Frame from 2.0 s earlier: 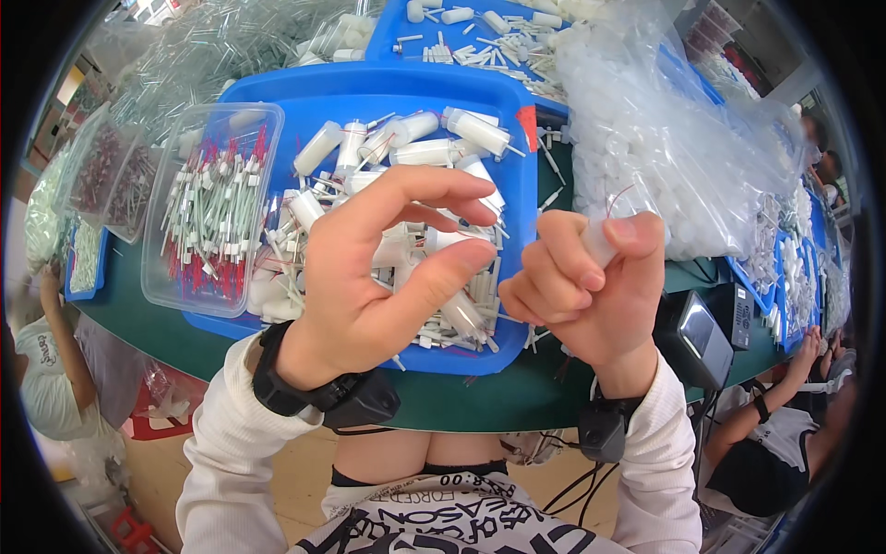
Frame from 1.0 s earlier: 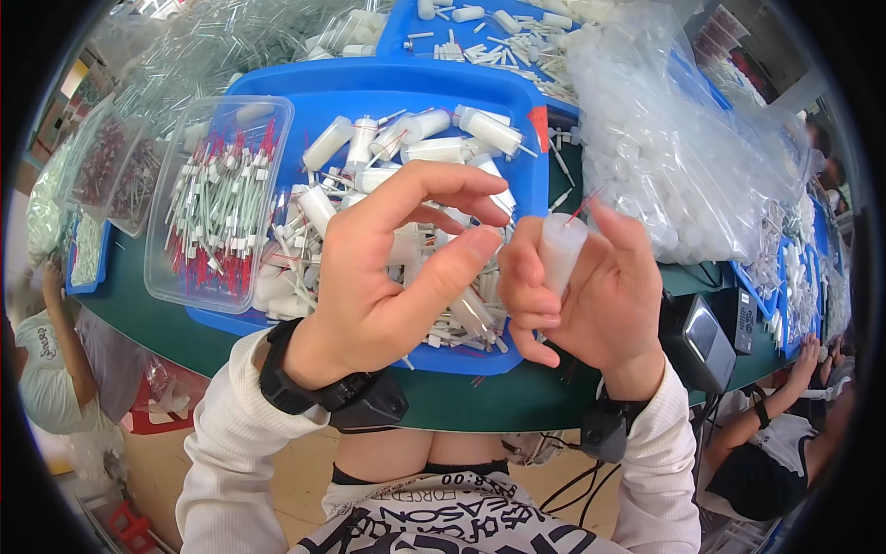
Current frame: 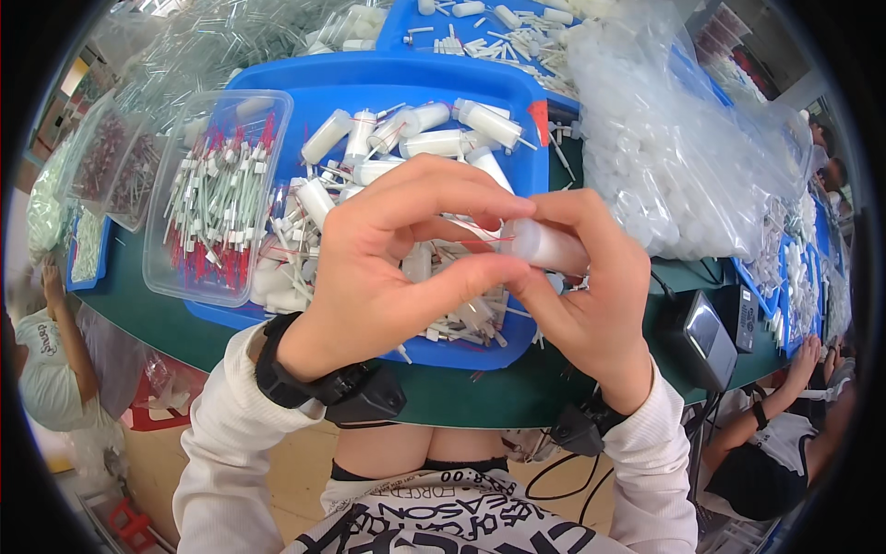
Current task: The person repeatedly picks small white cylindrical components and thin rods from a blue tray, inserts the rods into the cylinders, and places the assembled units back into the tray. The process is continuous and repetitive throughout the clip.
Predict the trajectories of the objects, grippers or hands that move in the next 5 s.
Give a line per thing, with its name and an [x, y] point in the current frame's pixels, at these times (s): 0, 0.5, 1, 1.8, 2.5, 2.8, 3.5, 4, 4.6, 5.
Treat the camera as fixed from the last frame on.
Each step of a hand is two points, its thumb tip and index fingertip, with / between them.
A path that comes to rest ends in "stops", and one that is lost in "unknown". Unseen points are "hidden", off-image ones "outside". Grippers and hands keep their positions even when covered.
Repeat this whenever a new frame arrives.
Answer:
white cylinder unit in clear capped tube: [545, 247] [523, 257] [522, 189] [412, 148] stops
thin rod with cap and red wires: hidden hidden hidden hidden [370, 94] [339, 77] [276, 65] [187, 39] [223, 29] [267, 38]
left hand: [496, 274]/[514, 199] [497, 276]/[516, 221] [471, 211]/[470, 154] [359, 120]/[346, 91] [386, 127]/[420, 115] [332, 101]/[376, 85] [278, 95]/[281, 77] [170, 98]/[167, 67] [212, 91]/[202, 63] [253, 92]/[237, 53]
right hand: [504, 257]/[525, 214] [521, 249]/[516, 243] [602, 193]/[587, 165] [589, 230]/[610, 235] [533, 19]/[535, 26] [546, 30]/[545, 11] [559, 21]/[559, 14] [557, 31]/[552, 21] [559, 29]/[557, 28] outside

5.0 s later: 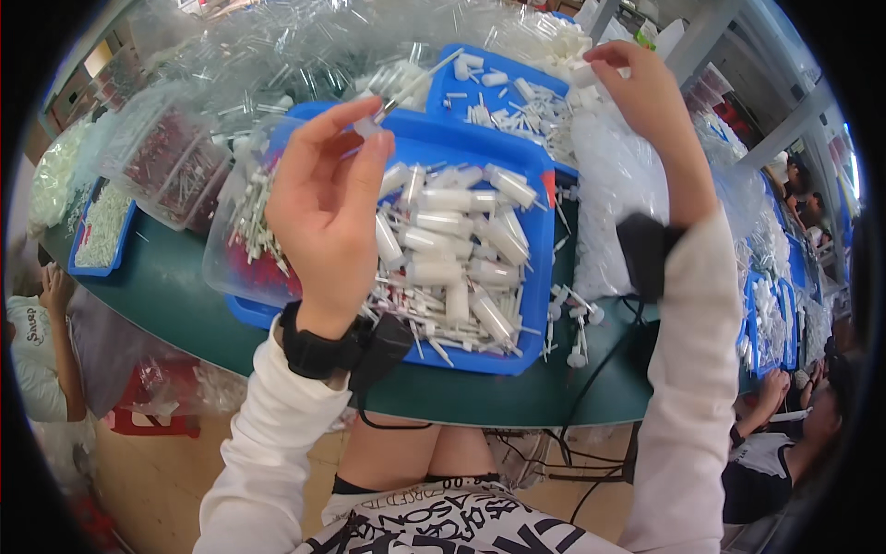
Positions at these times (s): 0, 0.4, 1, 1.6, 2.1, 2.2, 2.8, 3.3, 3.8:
thin rod with cap and red wires: [395, 100] [464, 140] [518, 220] [509, 224] [499, 220] [497, 216] [480, 216] [494, 212] [505, 221]
white cylinder: [586, 75] [515, 229] [590, 230] [554, 238] [553, 240] [546, 242] [509, 255] [534, 238] [537, 246]
left hand: [378, 140]/[366, 102] [440, 174]/[434, 139] [478, 239]/[490, 217] [475, 242]/[482, 226] [483, 234]/[480, 189] [475, 229]/[471, 181] [459, 199]/[450, 167] [473, 218]/[462, 184] [494, 248]/[495, 220]
right hand: [595, 67]/[591, 60] [533, 233]/[536, 211] [592, 247]/[604, 220] [562, 264]/[568, 229] [558, 269]/[554, 234] [553, 268]/[549, 232] [514, 284]/[513, 245] [543, 265]/[543, 234] [538, 278]/[541, 245]

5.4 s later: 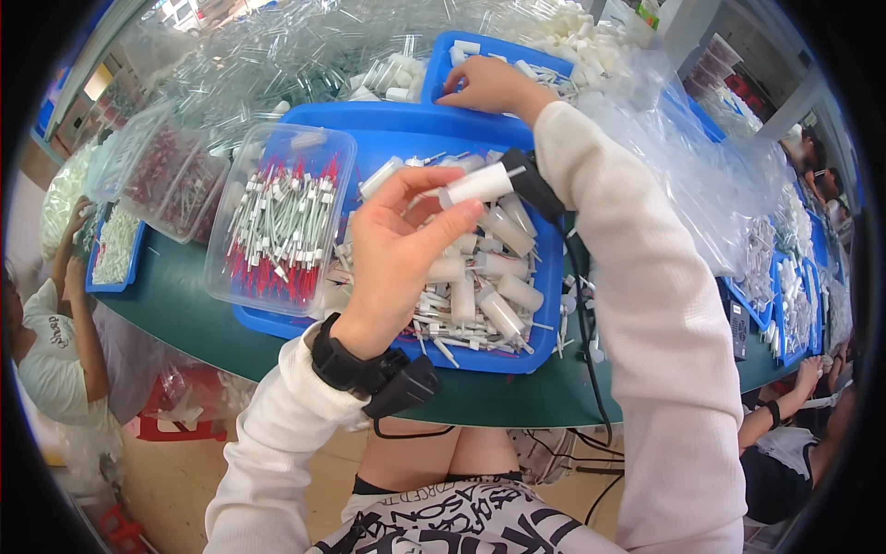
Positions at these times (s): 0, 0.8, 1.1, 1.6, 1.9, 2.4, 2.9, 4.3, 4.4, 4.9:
thin rod with cap and red wires: [447, 197] [474, 231] [476, 236] [481, 249] [507, 223] [529, 254] [516, 256] [529, 274] stops
white cylinder: [480, 186] [512, 231] [515, 234] [517, 255] [536, 234] [558, 256] [546, 263] [564, 282] [564, 282] [572, 285]
clear plastic tube: hidden [572, 233] [576, 238] [575, 263] [573, 248] [563, 257] [550, 264] [567, 283] [567, 283] [575, 286]
left hand: [474, 208]/[458, 175] [502, 247]/[490, 214] [503, 252]/[495, 222] [508, 264]/[502, 239] [509, 247]/[509, 214] [511, 272]/[520, 234] [499, 271]/[510, 243] [508, 296]/[518, 274] [508, 295]/[519, 271] [505, 296]/[529, 280]
right hand: [439, 106]/[447, 94] [563, 248]/[555, 209] [550, 254]/[552, 213] [544, 274]/[552, 234] [552, 262]/[554, 213] [556, 268]/[549, 226] [543, 280]/[542, 252] [552, 306]/[557, 243] [552, 302]/[556, 248] [563, 302]/[558, 254]

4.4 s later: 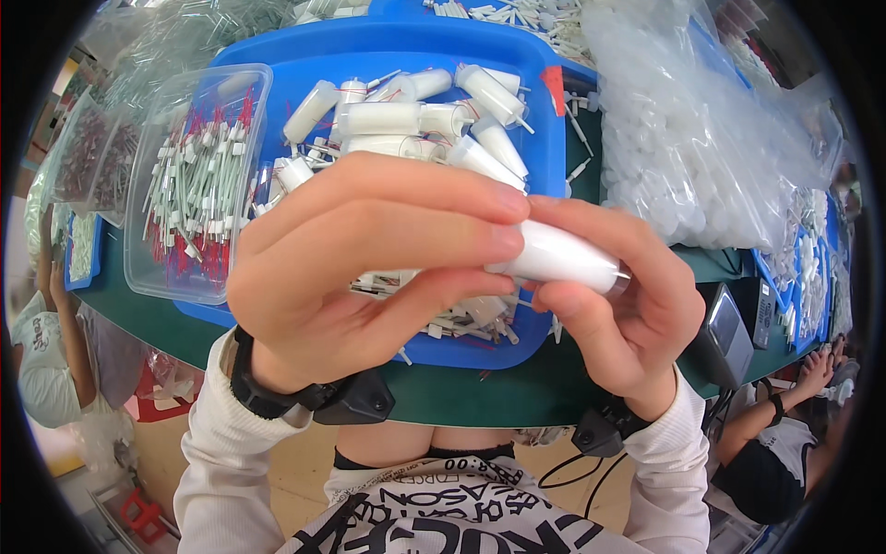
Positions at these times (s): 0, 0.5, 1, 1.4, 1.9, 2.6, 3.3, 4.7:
thin rod with cap and red wires: [504, 252] [507, 249] [509, 246] [541, 178] [552, 229] [577, 244] [546, 225] [567, 267]
white cylinder: [565, 258] [578, 263] [563, 261] [578, 195] [557, 263] [570, 279] [538, 286] [569, 298]
clear plastic tube: [570, 259] [584, 265] [563, 261] [578, 195] [557, 266] [570, 282] [537, 292] [569, 301]
left hand: [474, 272]/[483, 243] [469, 274]/[503, 256] [475, 262]/[488, 228] [503, 250]/[493, 88] [507, 295]/[525, 235] [515, 290]/[537, 235] [516, 280]/[539, 229] [527, 324]/[557, 217]
right hand: [545, 289]/[553, 198] [561, 291]/[557, 208] [537, 280]/[556, 214] [573, 213]/[588, 173] [588, 249]/[512, 286] [610, 213]/[572, 315] [627, 216]/[470, 309] [594, 206]/[575, 337]

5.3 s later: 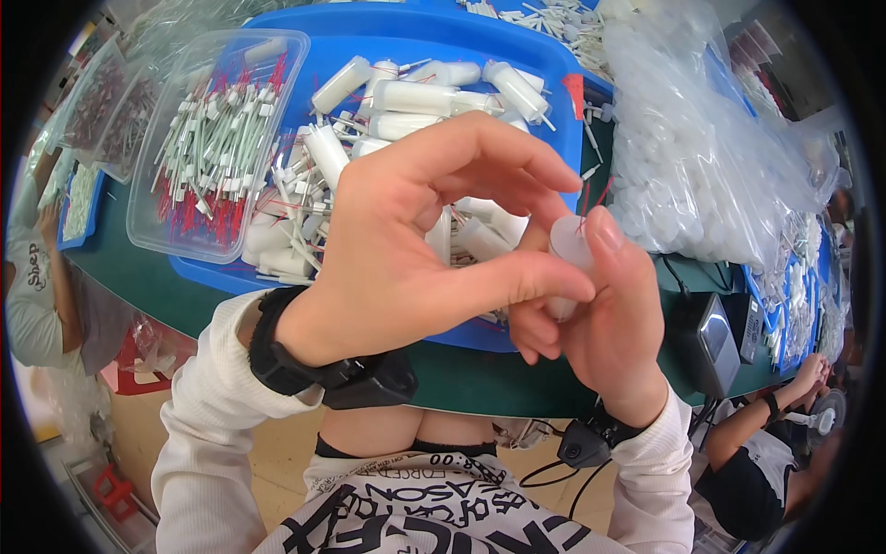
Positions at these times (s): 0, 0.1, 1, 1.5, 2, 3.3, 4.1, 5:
thin rod with cap and red wires: [572, 238] [584, 234] [579, 231] [598, 253] [583, 263] [376, 70] [363, 68] [363, 68]
white cylinder: [569, 258] [578, 262] [577, 285] [598, 282] [586, 285] [412, 73] [398, 69] [398, 69]
clear plastic tube: [569, 259] [578, 265] [577, 288] [598, 283] [586, 286] [413, 73] [400, 69] [400, 69]
thin rod with cap and red wires: hidden hidden hidden hidden hidden hidden [510, 189] [501, 127]
left hand: [532, 282]/[555, 177] [543, 285]/[567, 174] [535, 271]/[550, 209] [543, 298]/[570, 226] [548, 316]/[578, 221] [380, 91]/[373, 42] [510, 206]/[522, 143] [461, 155]/[466, 79]
right hand: [595, 208]/[553, 309] [607, 199]/[552, 313] [670, 194]/[516, 309] [607, 218]/[603, 332] [586, 226]/[586, 332] [660, 173]/[659, 157] [556, 198]/[566, 183] [538, 246]/[552, 207]

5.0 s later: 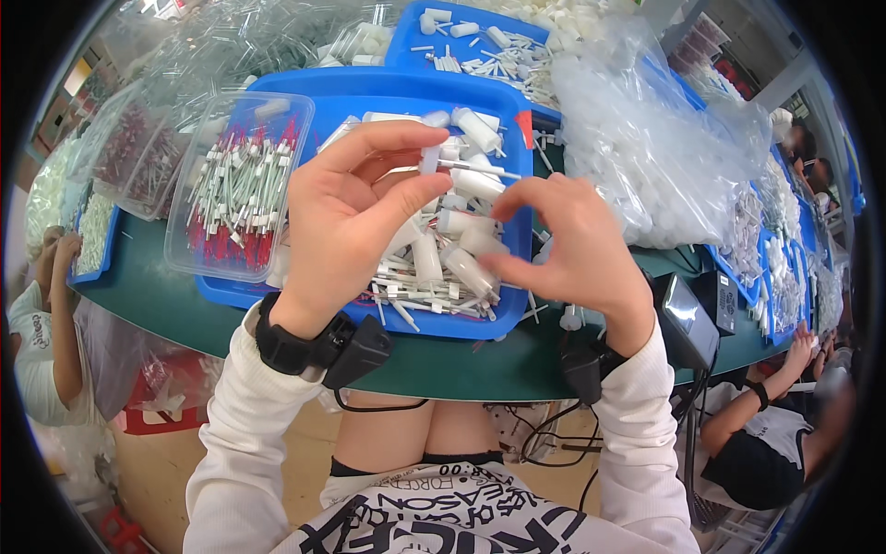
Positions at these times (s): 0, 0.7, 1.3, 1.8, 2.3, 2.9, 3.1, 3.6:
thin rod with cap and red wires: [461, 165] [467, 166] [459, 167] [464, 194] [407, 159] [305, 105] [248, 113] [236, 129]
white cylinder: [485, 248] [543, 188] [532, 178] [504, 202] [448, 153] [341, 88] [282, 84] [269, 97]
left hand: [435, 187]/[434, 134] [433, 189]/[435, 159] [432, 187]/[428, 137] [452, 212]/[450, 168] [437, 185]/[429, 136] [317, 106]/[315, 79] [271, 106]/[259, 80] [259, 111]/[241, 104]
right hand: [506, 253]/[513, 221] [517, 210]/[516, 175] [541, 201]/[546, 156] [512, 228]/[514, 185] [599, 146]/[584, 130] [496, 189]/[487, 151] [518, 171]/[503, 153] [476, 39]/[460, 15]

